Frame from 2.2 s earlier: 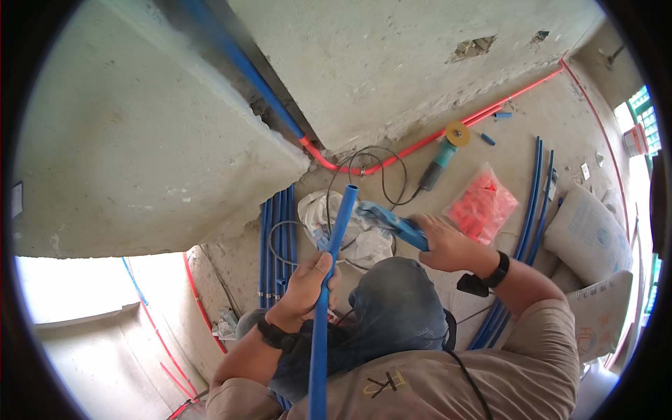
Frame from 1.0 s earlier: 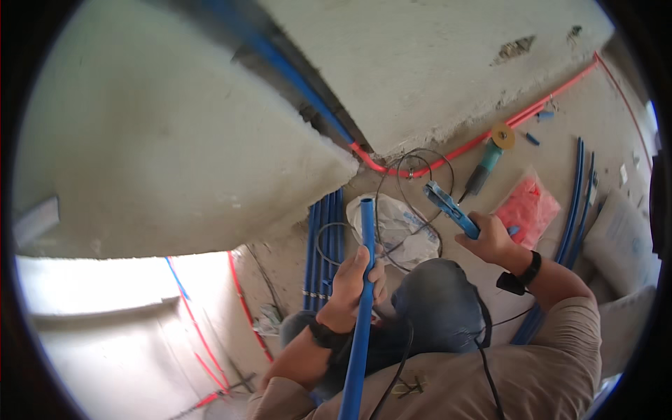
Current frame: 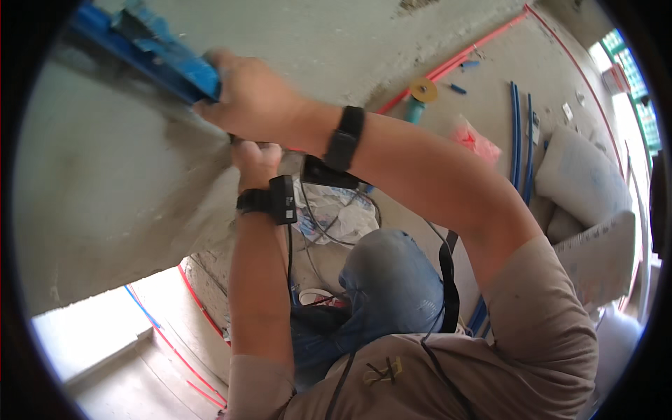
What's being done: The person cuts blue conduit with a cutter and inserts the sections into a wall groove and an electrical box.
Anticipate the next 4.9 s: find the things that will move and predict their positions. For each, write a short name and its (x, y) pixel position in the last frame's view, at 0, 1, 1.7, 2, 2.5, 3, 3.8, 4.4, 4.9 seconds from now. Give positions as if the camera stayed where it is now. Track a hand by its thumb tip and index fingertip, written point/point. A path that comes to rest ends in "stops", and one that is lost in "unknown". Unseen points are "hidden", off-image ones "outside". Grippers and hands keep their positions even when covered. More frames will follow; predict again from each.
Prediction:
long blue conduit with bent end: (158, 69) (220, 101) (208, 44) (188, 70) (240, 323) (305, 307) (330, 329) (222, 304) (159, 107)
blue pipe cutter: (173, 58) (213, 77) (207, 59) (223, 94) (348, 183) (343, 198) (365, 187) (418, 218) (420, 224)
left hand: (234, 122)/(245, 110) (244, 120)/(249, 114) (250, 118)/(254, 109) (271, 136)/(279, 129) (274, 236)/(286, 216) (301, 250)/(304, 227) (324, 274)/(327, 240) (253, 197)/(270, 183) (243, 114)/(246, 111)
right hand: (201, 111)/(208, 72) (197, 85)/(208, 57) (209, 103)/(226, 81) (236, 146)/(246, 118) (370, 205)/(366, 171) (373, 223)/(358, 180) (374, 184)/(361, 168) (421, 233)/(430, 217) (233, 135)/(232, 109)

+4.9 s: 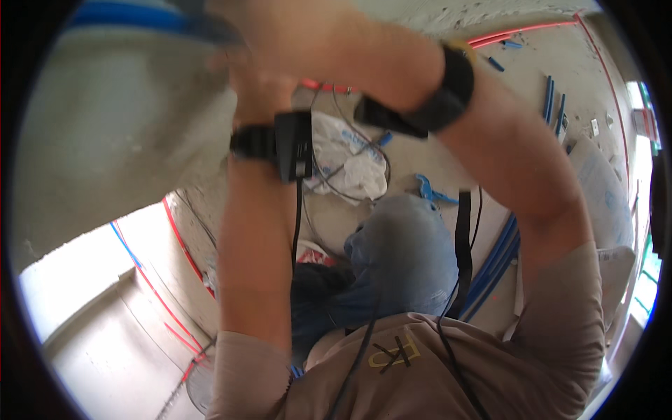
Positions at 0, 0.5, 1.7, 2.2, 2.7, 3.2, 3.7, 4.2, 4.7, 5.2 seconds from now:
long blue conduit with bent end: (147, 18) hidden (136, 8) (126, 1) (148, 9) (146, 0) hidden hidden hidden hidden
left hand: (252, 32)/(256, 30) (240, 37)/(237, 37) (110, 69)/(106, 49) unknown
right hand: (233, 46)/(238, 16) (230, 16)/(230, 10) (222, 45)/(225, 40) (227, 52)/(241, 50) (225, 52)/(237, 51) (223, 43)/(232, 48) (225, 57)/(229, 56) (204, 35)/(219, 39) (221, 22)/(240, 28) (433, 89)/(427, 76)

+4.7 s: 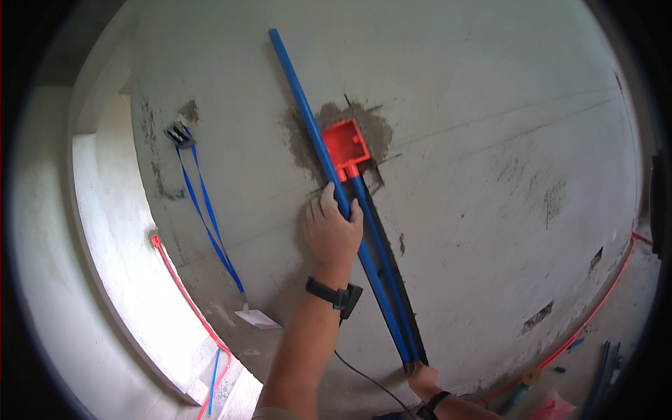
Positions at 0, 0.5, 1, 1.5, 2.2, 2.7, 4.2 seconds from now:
long blue conduit with bent end: (335, 184) (331, 181) (338, 220) (339, 208) (341, 186) (356, 190) (369, 249)
blue pipe cutter: hidden hidden hidden outside (573, 328) (453, 187) (405, 193)
left hand: (353, 202)/(332, 186) (346, 203)/(329, 186) (315, 197)/(291, 191) unknown
right hand: (408, 365)/(414, 370) (503, 405)/(502, 398) outside outside (566, 360)/(572, 338) (503, 211)/(500, 191) (449, 193)/(436, 169)

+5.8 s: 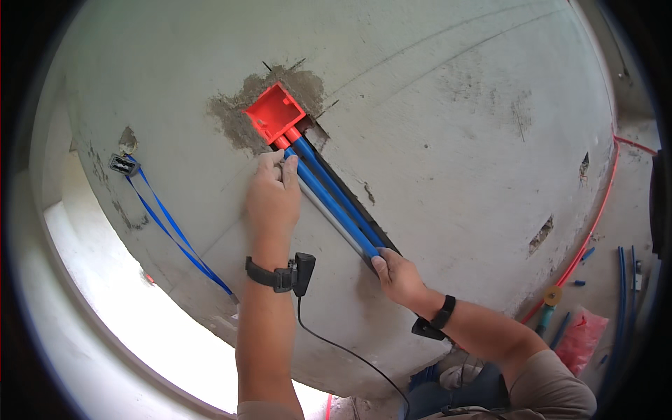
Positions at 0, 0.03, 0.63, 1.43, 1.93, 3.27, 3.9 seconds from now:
long blue conduit with bent end: (333, 208) (331, 208) (326, 210) (327, 213) (331, 231) hidden (338, 241)
left hand: (291, 159)/(277, 157) (291, 159)/(277, 157) (287, 158)/(267, 150) (288, 159)/(274, 161) (275, 174)/(259, 164) unknown
right hand: (376, 265)/(380, 257) (374, 261)/(377, 256) (364, 262)/(371, 254) (362, 260)/(370, 255) (386, 293)/(388, 280) (440, 346)/(445, 349) (431, 330)/(427, 335)

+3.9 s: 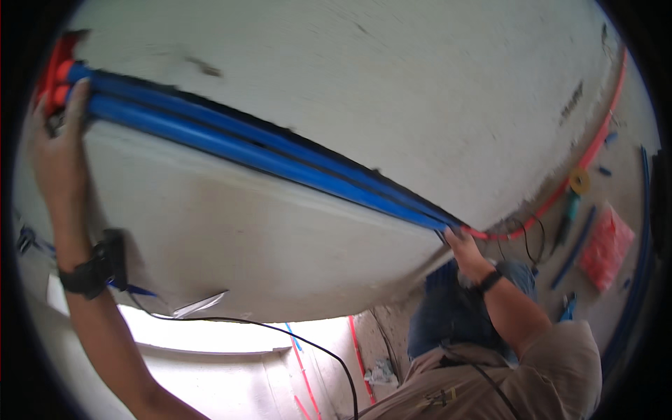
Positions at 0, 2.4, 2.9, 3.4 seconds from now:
long blue conduit with bent end: (257, 160) (400, 217) (351, 203) (214, 162)
right hand: (446, 231)/(442, 235) (445, 239)/(442, 238) (556, 329)/(578, 321) (570, 324)/(571, 329)

